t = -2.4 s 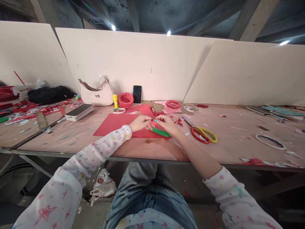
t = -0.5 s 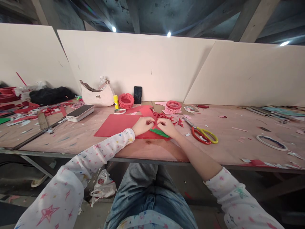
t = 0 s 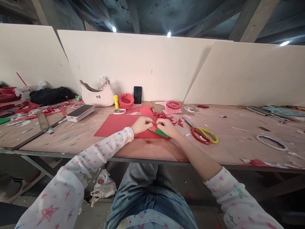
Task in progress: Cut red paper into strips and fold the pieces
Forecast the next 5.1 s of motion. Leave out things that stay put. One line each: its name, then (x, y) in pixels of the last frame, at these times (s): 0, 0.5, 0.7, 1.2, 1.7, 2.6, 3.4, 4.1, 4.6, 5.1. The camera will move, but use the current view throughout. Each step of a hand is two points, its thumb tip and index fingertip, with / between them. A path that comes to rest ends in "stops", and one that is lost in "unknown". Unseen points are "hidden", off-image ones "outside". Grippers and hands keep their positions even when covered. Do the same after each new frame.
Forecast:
right hand: (159, 125)/(160, 127) (160, 124)/(159, 126) (160, 124)/(160, 126) (154, 127)/(154, 125) (158, 124)/(154, 122) (157, 124)/(155, 123) (155, 125)/(155, 124) stops

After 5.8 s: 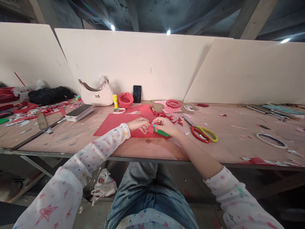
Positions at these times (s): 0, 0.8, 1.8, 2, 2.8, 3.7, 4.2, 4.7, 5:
small red paper strip: (151, 128) (151, 129) (152, 129) (152, 129) (153, 129) (154, 128) (154, 129) (153, 120) (152, 120)

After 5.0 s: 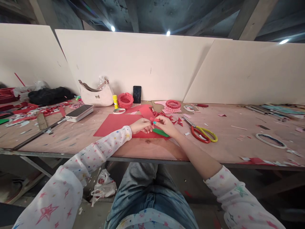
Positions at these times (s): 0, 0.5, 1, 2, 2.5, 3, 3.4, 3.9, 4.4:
left hand: (152, 126)/(153, 128) (153, 126)/(155, 128) (154, 126)/(155, 128) (152, 126)/(154, 129) (151, 123)/(150, 126) (154, 121)/(149, 128) stops
right hand: (154, 123)/(155, 124) (154, 122)/(157, 122) (155, 122)/(157, 122) (155, 124)/(156, 121) (161, 121)/(158, 116) (155, 123)/(154, 126) stops

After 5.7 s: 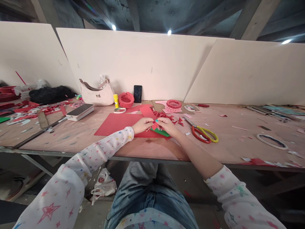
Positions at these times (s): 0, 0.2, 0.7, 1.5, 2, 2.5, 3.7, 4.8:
right hand: (156, 122)/(158, 127) (156, 121)/(157, 126) (158, 119)/(157, 125) (156, 122)/(157, 126) (158, 120)/(158, 124) (157, 122)/(157, 125) (157, 123)/(155, 121) (157, 121)/(156, 120)

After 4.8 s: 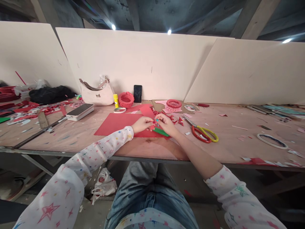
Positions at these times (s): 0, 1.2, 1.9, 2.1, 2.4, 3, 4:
left hand: (156, 123)/(155, 127) (155, 118)/(152, 120) (154, 118)/(152, 120) (156, 119)/(153, 122) (154, 118)/(153, 121) (154, 118)/(153, 122) (154, 122)/(153, 124)

